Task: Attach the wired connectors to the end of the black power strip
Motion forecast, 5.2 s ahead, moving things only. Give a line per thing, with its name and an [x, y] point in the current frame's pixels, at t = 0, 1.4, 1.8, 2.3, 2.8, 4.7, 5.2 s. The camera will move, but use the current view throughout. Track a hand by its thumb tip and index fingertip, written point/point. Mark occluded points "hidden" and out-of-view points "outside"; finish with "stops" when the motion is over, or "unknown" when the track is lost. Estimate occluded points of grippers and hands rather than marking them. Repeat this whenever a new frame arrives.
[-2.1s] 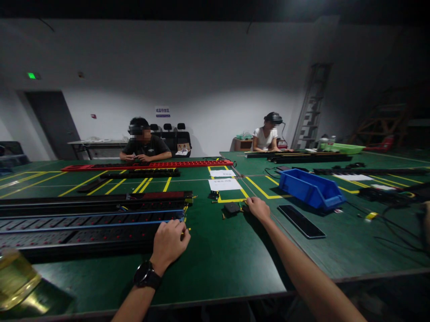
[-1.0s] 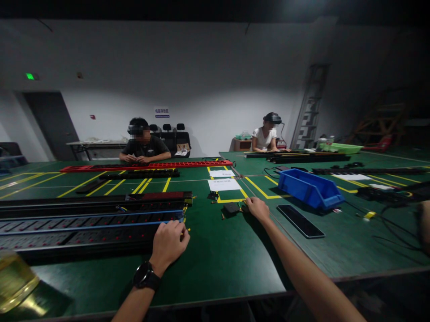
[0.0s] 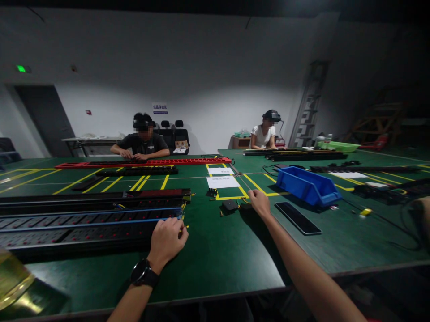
black end cap block with metal plate: [229, 206] hidden [256, 191] [255, 190] [256, 193] [254, 193] [252, 192]
left hand: [183, 227]/[182, 232] [183, 226]/[182, 232] [183, 226]/[182, 232] [183, 227]/[182, 232] [183, 227]/[182, 232] [182, 227]/[182, 228] [224, 221]/[225, 217]

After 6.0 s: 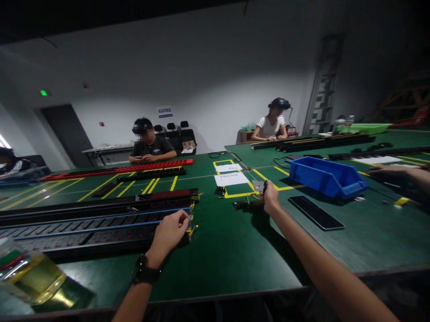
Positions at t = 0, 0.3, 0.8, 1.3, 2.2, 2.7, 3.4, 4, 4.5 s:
black end cap block with metal plate: [260, 187] [261, 187] [260, 187] [259, 187] [259, 187] [259, 187] [258, 187] [257, 187] [245, 188]
left hand: [188, 219]/[189, 222] [186, 221]/[188, 224] [188, 224]/[190, 228] [185, 228]/[195, 228] [193, 227]/[191, 227] [194, 227]/[194, 227] [194, 232]/[198, 225] [193, 230]/[195, 227] [192, 230]/[195, 229]
right hand: [267, 180]/[264, 185] [268, 181]/[264, 186] [267, 180]/[263, 187] [267, 179]/[262, 187] [266, 180]/[261, 186] [266, 180]/[261, 187] [265, 179]/[261, 188] [264, 177]/[260, 187] [245, 185]/[245, 184]

